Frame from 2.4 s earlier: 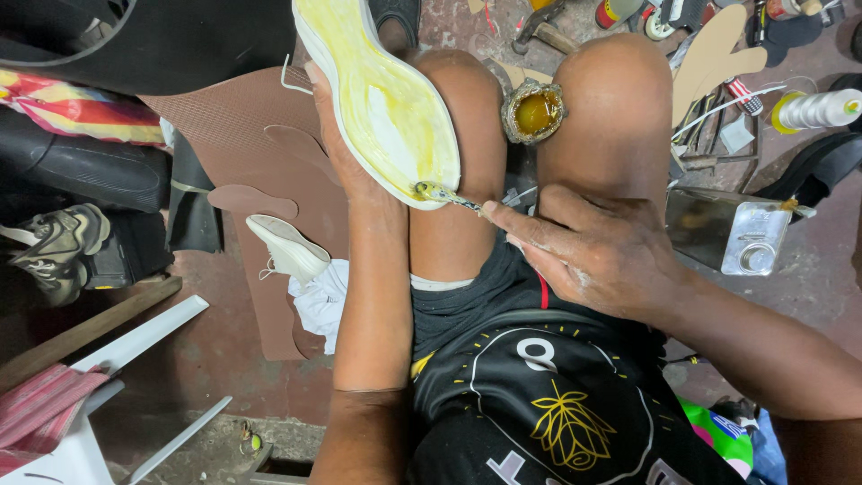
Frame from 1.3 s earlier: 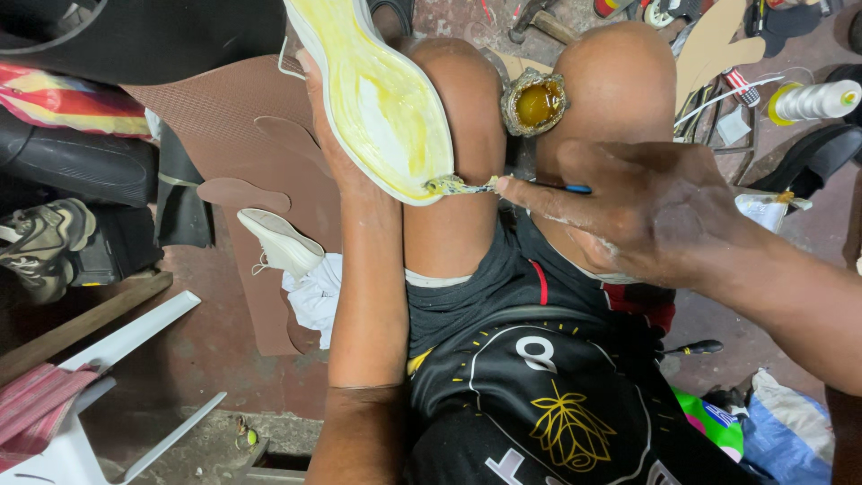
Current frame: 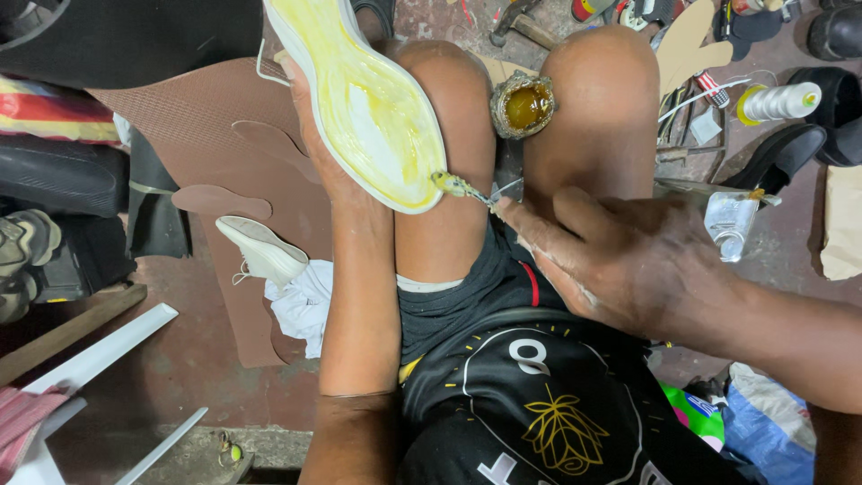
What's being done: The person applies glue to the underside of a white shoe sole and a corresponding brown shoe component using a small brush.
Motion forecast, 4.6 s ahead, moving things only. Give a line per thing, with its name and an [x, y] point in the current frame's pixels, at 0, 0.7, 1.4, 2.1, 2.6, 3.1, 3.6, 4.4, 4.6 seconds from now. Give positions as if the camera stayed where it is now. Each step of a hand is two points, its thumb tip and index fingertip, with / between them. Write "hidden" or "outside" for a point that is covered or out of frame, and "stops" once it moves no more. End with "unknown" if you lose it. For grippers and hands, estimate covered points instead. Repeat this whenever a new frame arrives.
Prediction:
white sneaker: [358, 94] [353, 103] [354, 107] [352, 104] [379, 90] [307, 133] [343, 128] [360, 96] [363, 98]
small glue brush: [485, 199] [477, 191] [458, 208] [460, 141] [443, 147] [555, 111] [615, 125] [435, 196] [421, 106]
left hand: [285, 75]/[335, 36] [285, 72]/[332, 36] [291, 68]/[347, 35] [292, 71]/[348, 36] [319, 61]/[373, 23] [252, 104]/[296, 55] [292, 90]/[344, 46] [311, 60]/[362, 22] [315, 63]/[363, 25]
right hand: [537, 254]/[508, 210] [538, 226]/[504, 188] [526, 231]/[483, 205] [530, 191]/[483, 156] [513, 192]/[468, 155] [594, 143]/[602, 121] [683, 97]/[652, 95] [485, 204]/[439, 179] [476, 154]/[438, 124]

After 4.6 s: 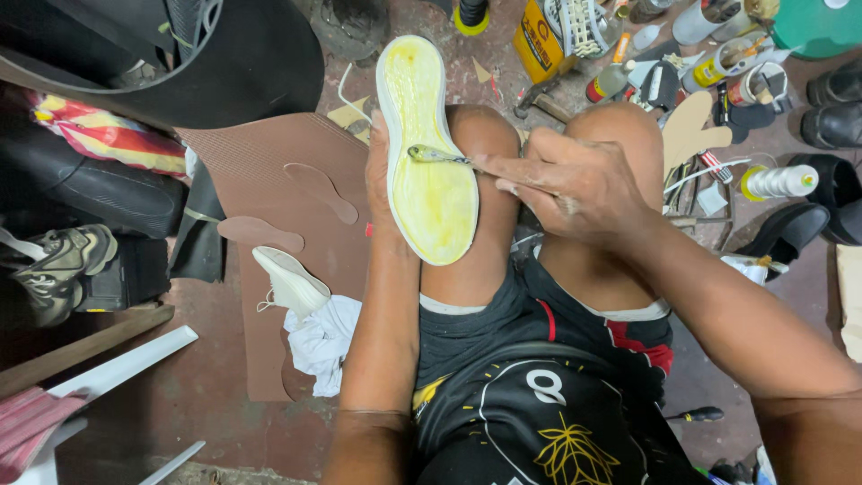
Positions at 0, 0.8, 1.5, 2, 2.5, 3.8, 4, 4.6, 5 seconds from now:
white sneaker: [424, 151] [414, 154] [379, 151] [291, 222] [193, 263] [349, 237] stops
white sneaker: [291, 282] [291, 282] [291, 282] [291, 282] [291, 282] [304, 254] [295, 286] [194, 320] [246, 219]
small glue brush: [463, 160] [475, 231] [506, 175] [366, 212] [442, 153] [564, 105] [613, 129] [584, 145] [628, 163]
left hand: [375, 121]/[416, 96] [368, 118]/[414, 97] [336, 128]/[377, 105] [282, 199]/[328, 168] [289, 259]/[286, 259] [322, 245]/[320, 256] [331, 236]/[328, 246] [220, 312]/[234, 288] [250, 257]/[263, 225]
right hand: [504, 201]/[477, 175] [526, 240]/[494, 221] [541, 195]/[518, 170] [415, 236]/[390, 208] [461, 167]/[452, 146] [577, 137]/[586, 113] [639, 149]/[652, 131] [596, 160]/[612, 156] [680, 149]/[659, 147]

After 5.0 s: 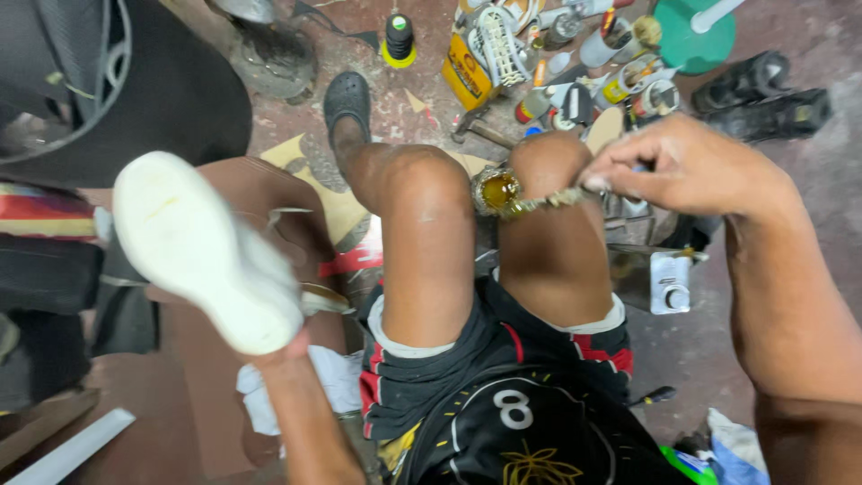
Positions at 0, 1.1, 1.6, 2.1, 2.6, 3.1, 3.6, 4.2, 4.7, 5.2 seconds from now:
white sneaker: [209, 253] [381, 236] [405, 239] [406, 233] [408, 230] [410, 231] [413, 230] [414, 230] [419, 233] [429, 230]
small glue brush: [566, 197] [703, 216] [661, 282] [487, 191] [487, 203] [492, 166] [500, 194] [466, 240] [486, 186] [463, 185]
left hand: [212, 291]/[226, 259] [332, 258]/[362, 235] [348, 252]/[377, 230] [354, 238]/[386, 229] [356, 236]/[385, 226] [359, 236]/[389, 227] [360, 235]/[390, 225] [360, 238]/[386, 227] [370, 258]/[385, 245] [388, 266]/[384, 249]
right hand: [607, 185]/[591, 182] [768, 224]/[723, 235] [694, 274]/[657, 270] [528, 214]/[508, 182] [517, 238]/[500, 202] [520, 196]/[506, 168] [532, 221]/[518, 183] [509, 250]/[490, 216] [511, 239]/[499, 187] [489, 253]/[478, 193]

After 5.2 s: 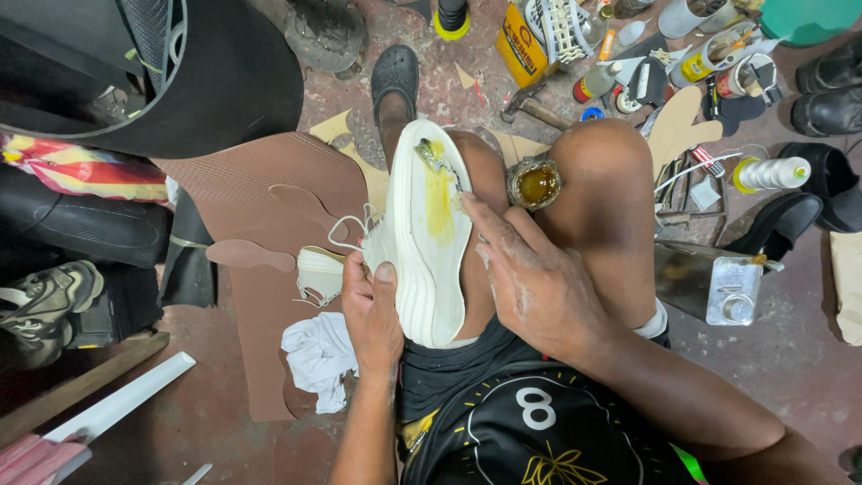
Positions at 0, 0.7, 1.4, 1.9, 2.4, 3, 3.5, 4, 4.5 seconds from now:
white sneaker: [423, 232] [412, 230] [416, 231] [415, 227] [407, 226] [394, 222] [388, 224] [399, 218] [412, 234]
small glue brush: [455, 186] [444, 246] [443, 181] [430, 223] [439, 260] [487, 253] [539, 178] [695, 184] [549, 214]
left hand: [386, 266]/[384, 246] [367, 257]/[387, 238] [377, 261]/[387, 244] [376, 259]/[388, 243] [362, 253]/[390, 244] [352, 251]/[386, 228] [345, 255]/[377, 227] [351, 242]/[386, 217] [360, 235]/[389, 235]
right hand: [484, 256]/[470, 195] [496, 303]/[468, 244] [467, 259]/[454, 194] [464, 300]/[442, 239] [496, 322]/[459, 265] [547, 312]/[511, 262] [548, 193]/[580, 183] [704, 188]/[676, 184] [593, 216]/[569, 198]

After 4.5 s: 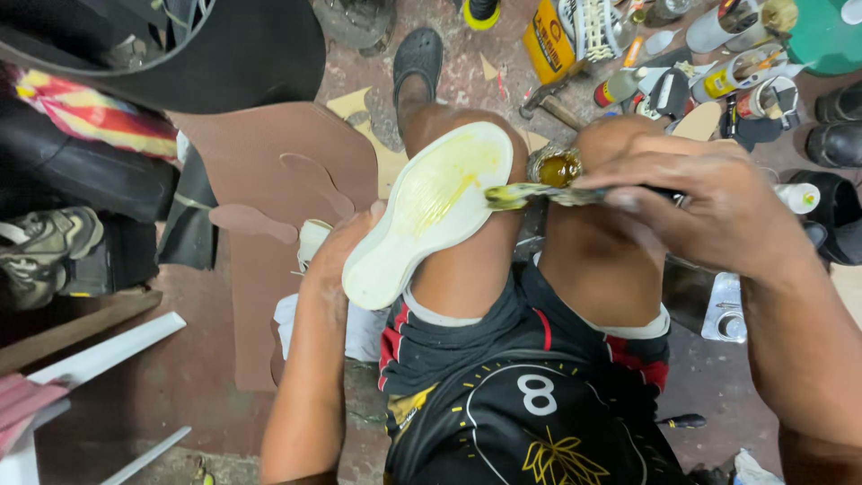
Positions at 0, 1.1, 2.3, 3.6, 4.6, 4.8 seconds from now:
white sneaker: [426, 213] [429, 200] [426, 205] [420, 209] [384, 236] [394, 241]
small glue brush: [572, 195] [487, 208] [521, 164] [545, 149] [620, 175] [575, 174]
left hand: [375, 208]/[403, 213] [374, 196]/[401, 198] [373, 198]/[397, 202] [369, 198]/[394, 196] [344, 230]/[364, 219] [353, 230]/[378, 218]
right hand: [617, 201]/[594, 181] [538, 205]/[501, 196] [573, 163]/[546, 152] [593, 149]/[570, 137] [658, 207]/[655, 186] [598, 191]/[600, 192]

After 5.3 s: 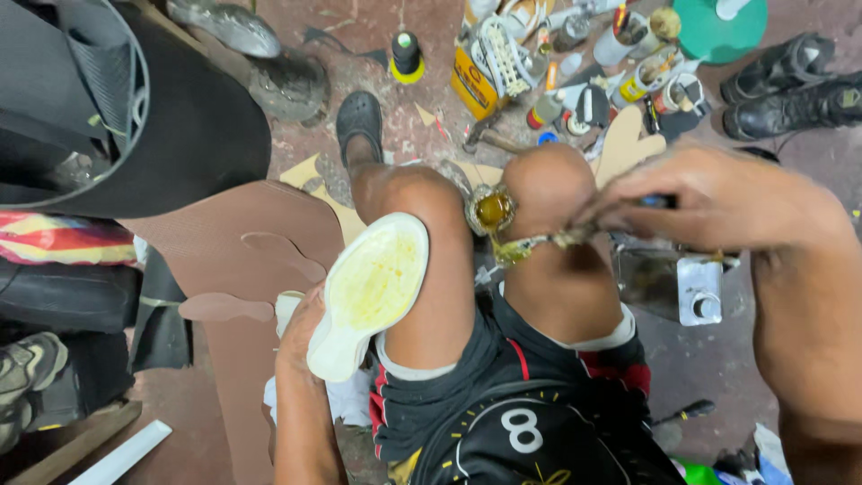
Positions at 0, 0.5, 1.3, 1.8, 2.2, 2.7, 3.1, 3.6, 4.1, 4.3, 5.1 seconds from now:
white sneaker: [368, 292] [369, 280] [373, 281] [371, 282] [373, 283] [377, 283] [372, 284] [377, 280] [383, 283] [381, 282] [369, 274]
small glue brush: [566, 237] [484, 244] [432, 222] [459, 229] [456, 234] [439, 241] [446, 201] [418, 213] [429, 233] [432, 237] [487, 185]
right hand: [613, 223]/[583, 214] [546, 256]/[523, 227] [488, 232]/[453, 210] [501, 256]/[478, 221] [495, 264]/[476, 226] [472, 280]/[452, 239] [463, 238]/[451, 207] [442, 245]/[431, 208] [455, 264]/[444, 228] [458, 268]/[447, 233] [509, 225]/[482, 211]

